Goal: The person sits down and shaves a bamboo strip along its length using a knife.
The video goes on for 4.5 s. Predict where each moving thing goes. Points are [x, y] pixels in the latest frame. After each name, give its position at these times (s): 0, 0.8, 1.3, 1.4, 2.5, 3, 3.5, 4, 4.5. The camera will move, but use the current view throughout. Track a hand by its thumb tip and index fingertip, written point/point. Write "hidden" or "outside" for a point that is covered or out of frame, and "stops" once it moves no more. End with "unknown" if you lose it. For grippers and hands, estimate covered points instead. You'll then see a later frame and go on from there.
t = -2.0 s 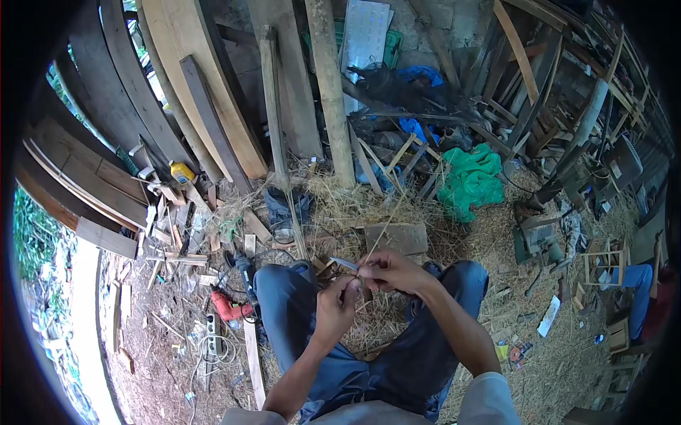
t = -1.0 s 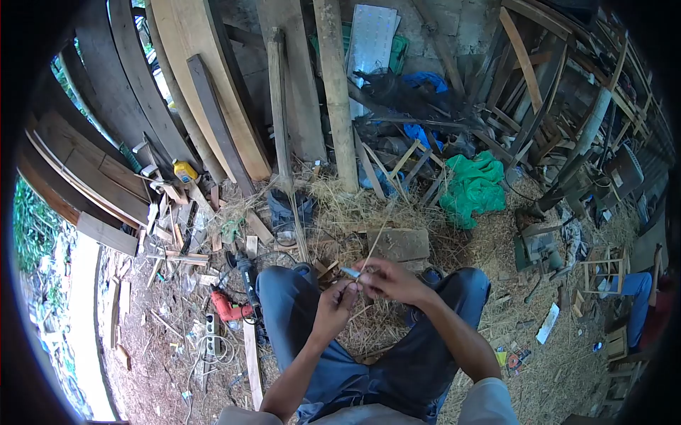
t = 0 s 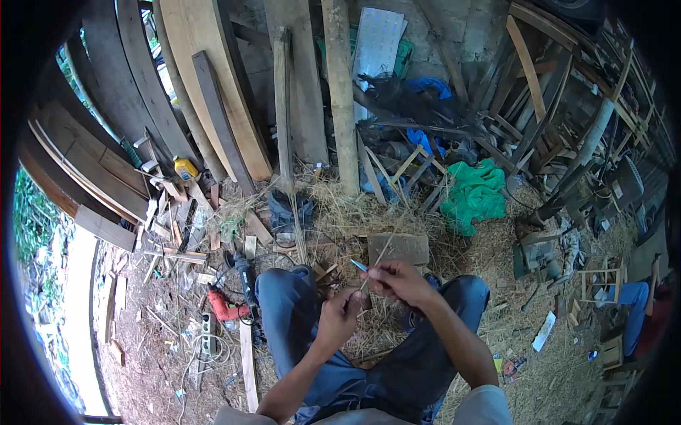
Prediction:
thin bamboo strip: [381, 255] [385, 268] [378, 264] [370, 268] [380, 252] [375, 253] [370, 262] [373, 261] [360, 261]
knife with dark handle: [375, 274] [418, 249] [416, 244] [433, 222] [376, 268] [374, 269] [395, 246] [411, 231] [448, 214]
left hand: [359, 295]/[361, 299] [354, 307]/[357, 308] [344, 303]/[347, 306] [343, 302]/[345, 307] [357, 289]/[359, 298] [351, 291]/[355, 302] [348, 297]/[351, 304] [347, 298]/[351, 307] [339, 300]/[343, 307]
right hand: [371, 272]/[364, 278] [409, 235]/[406, 244] [406, 231]/[402, 242] [429, 214]/[422, 224] [374, 263]/[374, 272] [368, 265]/[367, 271] [390, 247]/[389, 257] [407, 233]/[406, 243] [446, 207]/[439, 216]

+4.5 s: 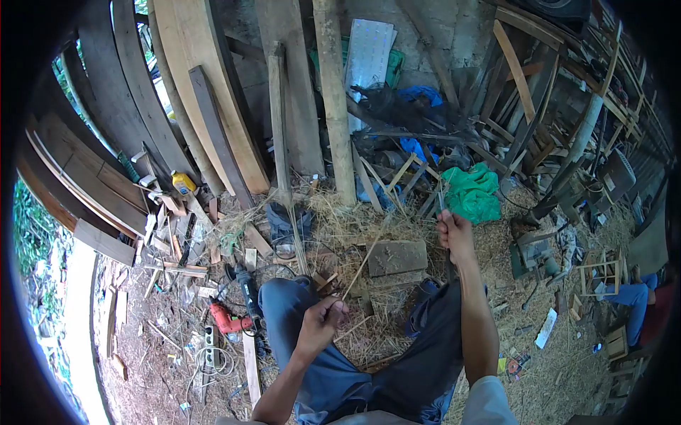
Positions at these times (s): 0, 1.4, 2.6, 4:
thin bamboo strip: [361, 267] [371, 266] [378, 255] [347, 249]
knife with dark handle: [444, 218] [386, 255] [371, 280] [407, 248]
left hand: [342, 305]/[346, 311] [349, 298]/[352, 299] [358, 291]/[364, 300] [345, 279]/[353, 283]
right hand: [441, 212]/[435, 220] [375, 264]/[374, 268] [369, 275]/[368, 284] [407, 238]/[399, 245]

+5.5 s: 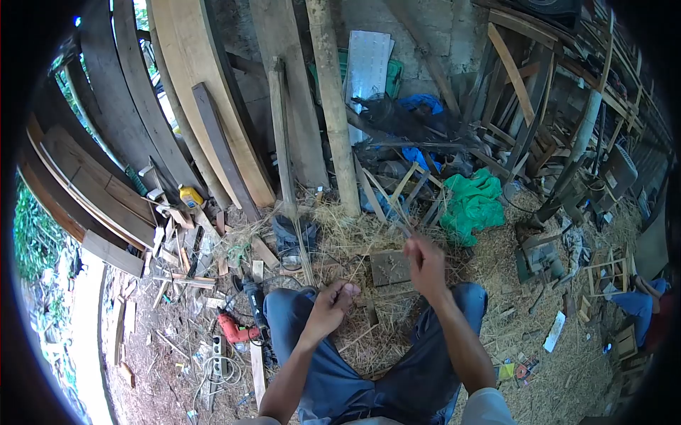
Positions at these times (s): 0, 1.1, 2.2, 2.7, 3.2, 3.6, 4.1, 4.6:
thin bamboo strip: [360, 260] [389, 257] [385, 256] [387, 263] [387, 256] [371, 250] [350, 252] [365, 256]
knife with dark handle: [413, 244] [390, 264] [374, 285] [401, 255] [381, 275] [395, 260] [409, 262] [394, 263]
left hand: [352, 289]/[357, 292] [359, 302]/[363, 312] [360, 300]/[366, 304] [359, 308]/[360, 306] [361, 303]/[361, 298] [359, 293]/[364, 289] [345, 282]/[352, 278] [352, 243]/[349, 243]
right hand: [403, 250]/[402, 238] [388, 261]/[382, 267] [375, 281]/[370, 285] [398, 253]/[392, 259] [380, 273]/[376, 275] [394, 261]/[392, 260] [405, 261]/[408, 267] [392, 264]/[391, 268]

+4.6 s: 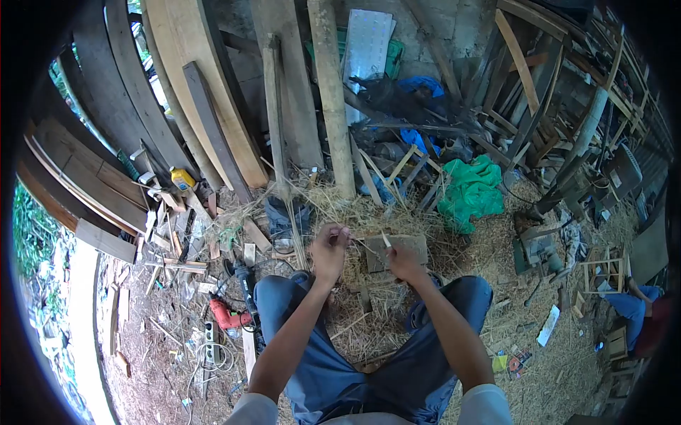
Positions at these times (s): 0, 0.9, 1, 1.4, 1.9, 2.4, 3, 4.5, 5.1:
knife with dark handle: [390, 250] [376, 261] [376, 260] [378, 264] [379, 273] stops
left hand: [346, 229]/[344, 229] [366, 238]/[364, 237] [366, 239]/[364, 238] [366, 242]/[364, 240] [365, 242]/[362, 241] [366, 243]/[362, 243] [365, 243]/[363, 241] [368, 248]/[367, 245] [368, 248]/[366, 246]
right hand: [388, 251]/[387, 255] [373, 261]/[376, 269] [374, 260]/[376, 269] [376, 266]/[378, 271] [382, 276]/[385, 281] [379, 277]/[383, 282] [381, 284]/[385, 289] [379, 274]/[381, 278] [375, 277]/[379, 284]

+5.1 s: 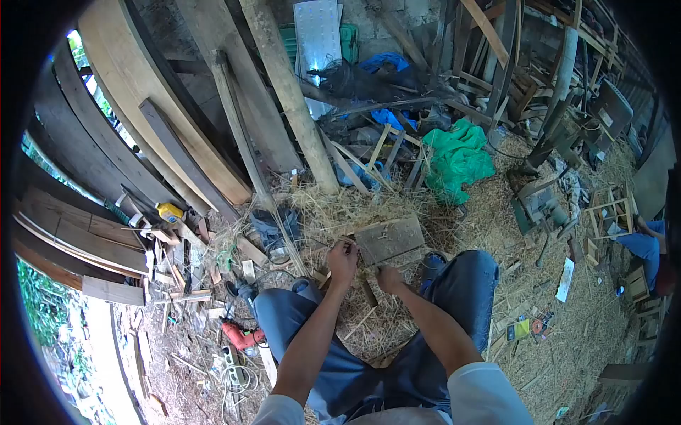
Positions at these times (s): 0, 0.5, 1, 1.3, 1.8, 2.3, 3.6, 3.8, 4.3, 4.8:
thin bamboo strip: [356, 245] [354, 247] [354, 249] [355, 246] [359, 244] [358, 245] [347, 232] [325, 233] [334, 213] [360, 222]
knife with dark handle: [375, 263] [371, 264] [384, 268] [372, 264] [376, 264] [379, 266] [376, 265] [374, 234] [387, 227] [361, 257]
left hand: [356, 244]/[353, 242] [350, 246]/[347, 245] [351, 248]/[348, 247] [354, 246]/[351, 245] [357, 243]/[354, 243] [357, 244]/[353, 245] [335, 224]/[333, 222] [326, 230]/[329, 221] [334, 265]/[341, 250] [342, 270]/[347, 261]
right hand: [373, 270]/[379, 276] [370, 266]/[375, 270] [385, 273]/[391, 280] [372, 270]/[375, 273] [375, 271]/[382, 278] [377, 273]/[384, 282] [373, 283]/[386, 278] [370, 227]/[369, 230] [390, 215]/[376, 213] [355, 252]/[345, 246]

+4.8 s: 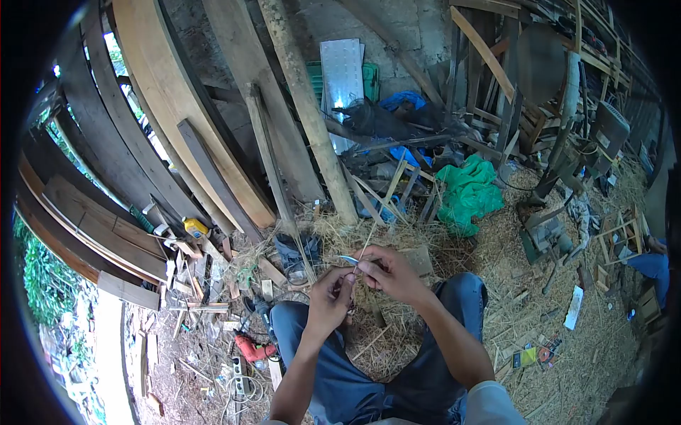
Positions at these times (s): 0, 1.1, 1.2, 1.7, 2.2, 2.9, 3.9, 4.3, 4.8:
thin bamboo strip: [368, 240] [352, 260] [352, 251] [375, 244] [381, 253] [372, 245] [380, 246] [378, 244] [381, 262]
knife with dark handle: [367, 268] [418, 238] [395, 244] [365, 273] [403, 237] [372, 258] [387, 249] [376, 259] [426, 223]
left hand: [351, 278]/[356, 272] [336, 294]/[338, 290] [337, 286]/[340, 284] [351, 285]/[352, 280] [351, 296]/[353, 295] [347, 288]/[352, 285] [353, 293]/[355, 290] [350, 290]/[355, 289] [342, 306]/[348, 305]
right hand: [362, 263]/[354, 259] [410, 226]/[402, 227] [392, 239]/[385, 238] [362, 269]/[362, 276] [402, 233]/[398, 239] [370, 256]/[366, 263] [385, 246]/[380, 250] [374, 255]/[369, 261] [424, 212]/[418, 219]

